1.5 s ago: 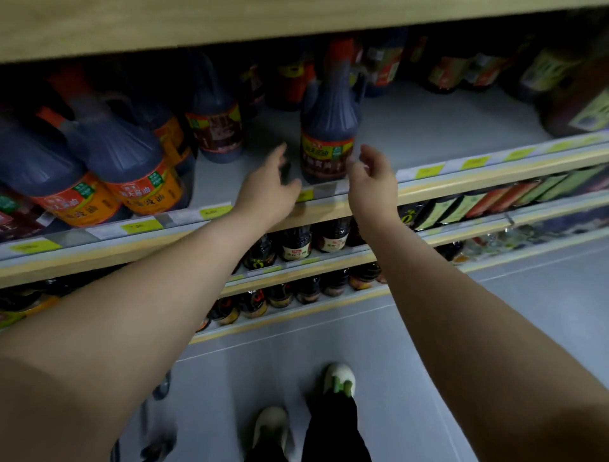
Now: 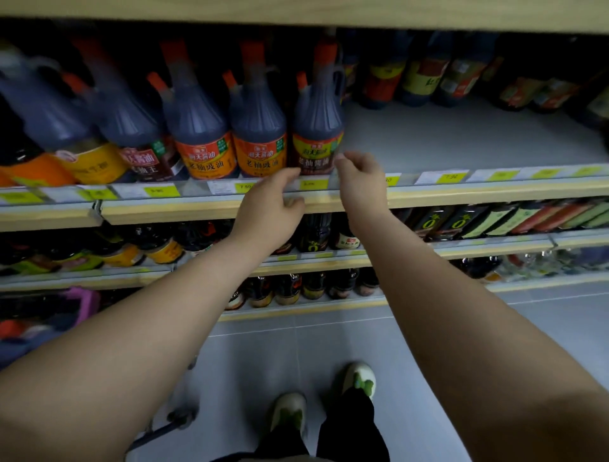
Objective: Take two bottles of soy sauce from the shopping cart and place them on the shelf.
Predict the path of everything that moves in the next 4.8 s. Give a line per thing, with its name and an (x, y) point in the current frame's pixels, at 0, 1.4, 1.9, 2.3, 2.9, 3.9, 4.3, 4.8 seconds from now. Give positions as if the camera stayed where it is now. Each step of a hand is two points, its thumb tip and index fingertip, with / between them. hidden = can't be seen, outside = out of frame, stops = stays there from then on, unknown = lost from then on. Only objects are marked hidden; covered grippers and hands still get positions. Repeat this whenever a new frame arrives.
left hand: (302, 195)/(297, 163) outside unknown
right hand: (340, 156)/(342, 153) outside unknown

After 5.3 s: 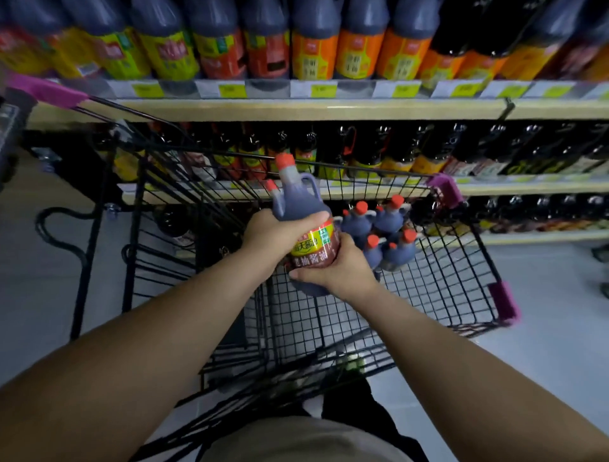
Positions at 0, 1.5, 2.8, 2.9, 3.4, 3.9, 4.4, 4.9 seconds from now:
soy sauce jug with brown and yellow label: (306, 229) (330, 240) outside outside outside outside outside outside
soy sauce jug with brown and yellow label: hidden (264, 242) (528, 264) (594, 279) outside outside outside outside
left hand: (323, 213)/(303, 218) (284, 253)/(256, 244) (563, 267)/(524, 252) outside/(581, 266) outside outside outside outside
right hand: (291, 273)/(321, 237) (309, 262)/(333, 256) outside outside outside outside outside outside

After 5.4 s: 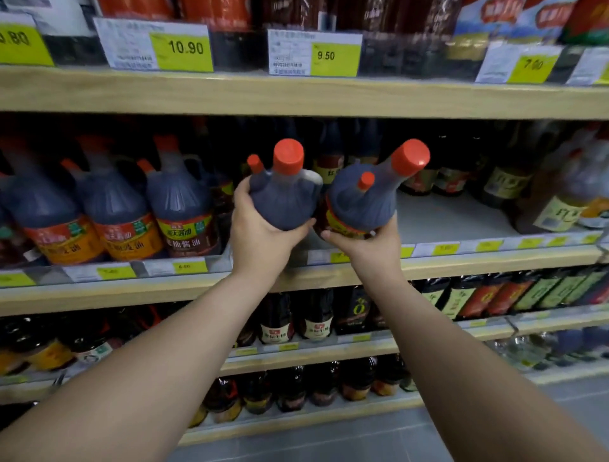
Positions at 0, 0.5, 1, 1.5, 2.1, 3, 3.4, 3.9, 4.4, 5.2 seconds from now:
soy sauce jug with brown and yellow label: (364, 198) (340, 198) (338, 197) (338, 197) (338, 197) (317, 200) (259, 201) (242, 203) stops
soy sauce jug with brown and yellow label: (285, 197) (280, 198) (278, 198) (265, 192) (252, 182) (252, 182) hidden hidden hidden hidden
left hand: (313, 219)/(257, 179) (307, 214)/(257, 186) (283, 233)/(252, 206) (264, 233)/(247, 211) (245, 237)/(239, 218) (309, 247)/(299, 208) (254, 244)/(234, 213) (228, 244)/(226, 231) (156, 356)/(163, 335) unknown
right hand: (325, 235)/(365, 201) (317, 230)/(351, 214) (307, 247)/(319, 234) (263, 241)/(286, 209) (274, 238)/(278, 220) (342, 204)/(334, 215) (284, 208)/(280, 219) (261, 224)/(263, 228) (239, 332)/(235, 318) unknown

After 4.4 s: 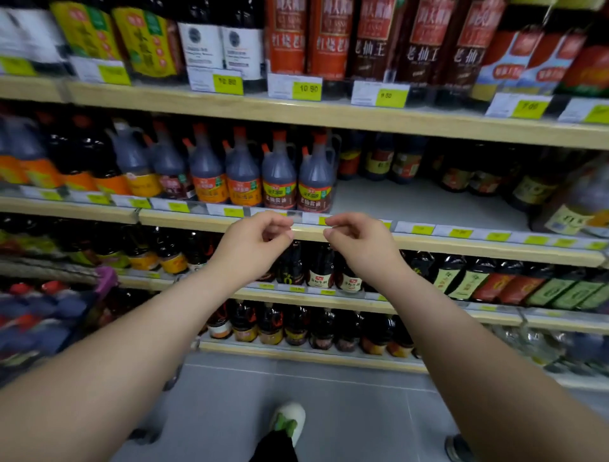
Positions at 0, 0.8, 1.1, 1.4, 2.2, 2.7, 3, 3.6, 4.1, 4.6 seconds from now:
left hand: (291, 231)/(294, 224) outside outside outside outside outside outside outside outside outside
right hand: (325, 228)/(323, 223) outside outside outside outside outside outside outside outside outside

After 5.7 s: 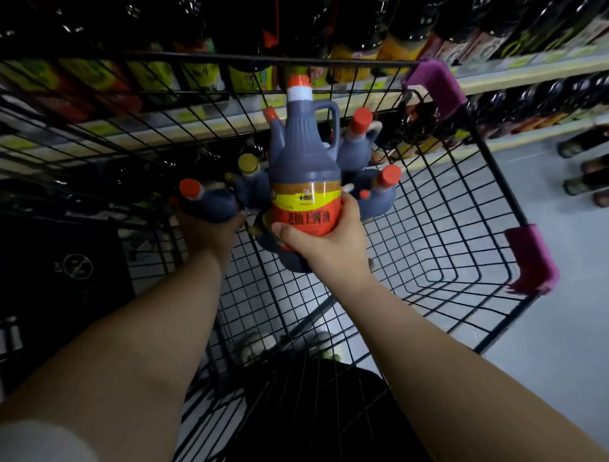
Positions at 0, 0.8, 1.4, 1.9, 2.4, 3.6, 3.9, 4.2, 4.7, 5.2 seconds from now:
soy sauce jug with red and yellow label and white collar: (305, 181) (320, 194) (592, 195) outside outside outside outside outside outside outside
soy sauce jug with red and yellow label and white collar: (211, 203) (191, 213) (423, 197) outside outside outside outside outside outside outside
left hand: (246, 215)/(198, 200) (232, 232)/(169, 192) (483, 208)/(428, 177) outside outside outside outside outside outside outside
right hand: (277, 227)/(321, 192) (277, 232)/(316, 217) (598, 246)/(547, 211) outside outside outside outside outside outside outside

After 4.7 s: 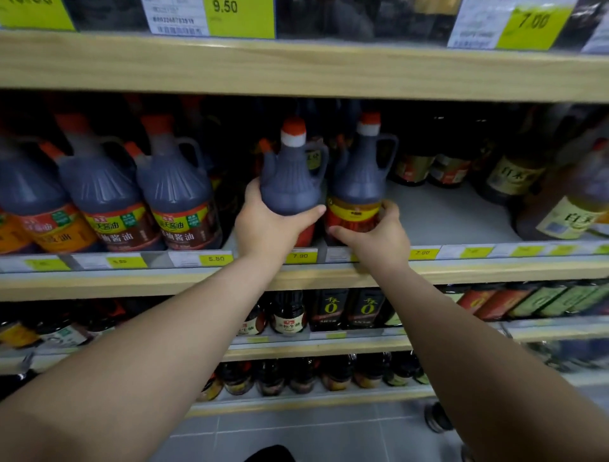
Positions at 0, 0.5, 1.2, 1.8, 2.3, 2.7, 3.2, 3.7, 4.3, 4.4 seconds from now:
soy sauce jug with red and yellow label and white collar: (358, 186) (357, 189) (357, 189) (357, 189) (355, 191) (307, 192) (241, 191) (239, 199) stops
soy sauce jug with red and yellow label and white collar: (292, 186) (289, 187) (270, 174) (266, 166) (266, 166) (266, 166) (266, 166) (266, 166) hidden hidden
left hand: (324, 202)/(271, 175) (281, 235)/(260, 214) (250, 230)/(243, 199) (275, 238)/(269, 207) (342, 240)/(335, 211) (297, 246)/(282, 204) (235, 244)/(222, 213) (203, 301)/(199, 270) unknown
right hand: (331, 224)/(376, 203) (325, 242)/(341, 221) (266, 234)/(280, 198) (323, 226)/(322, 224) (384, 193)/(374, 201) (336, 193)/(331, 201) (262, 192)/(265, 202) (253, 279)/(259, 267) unknown

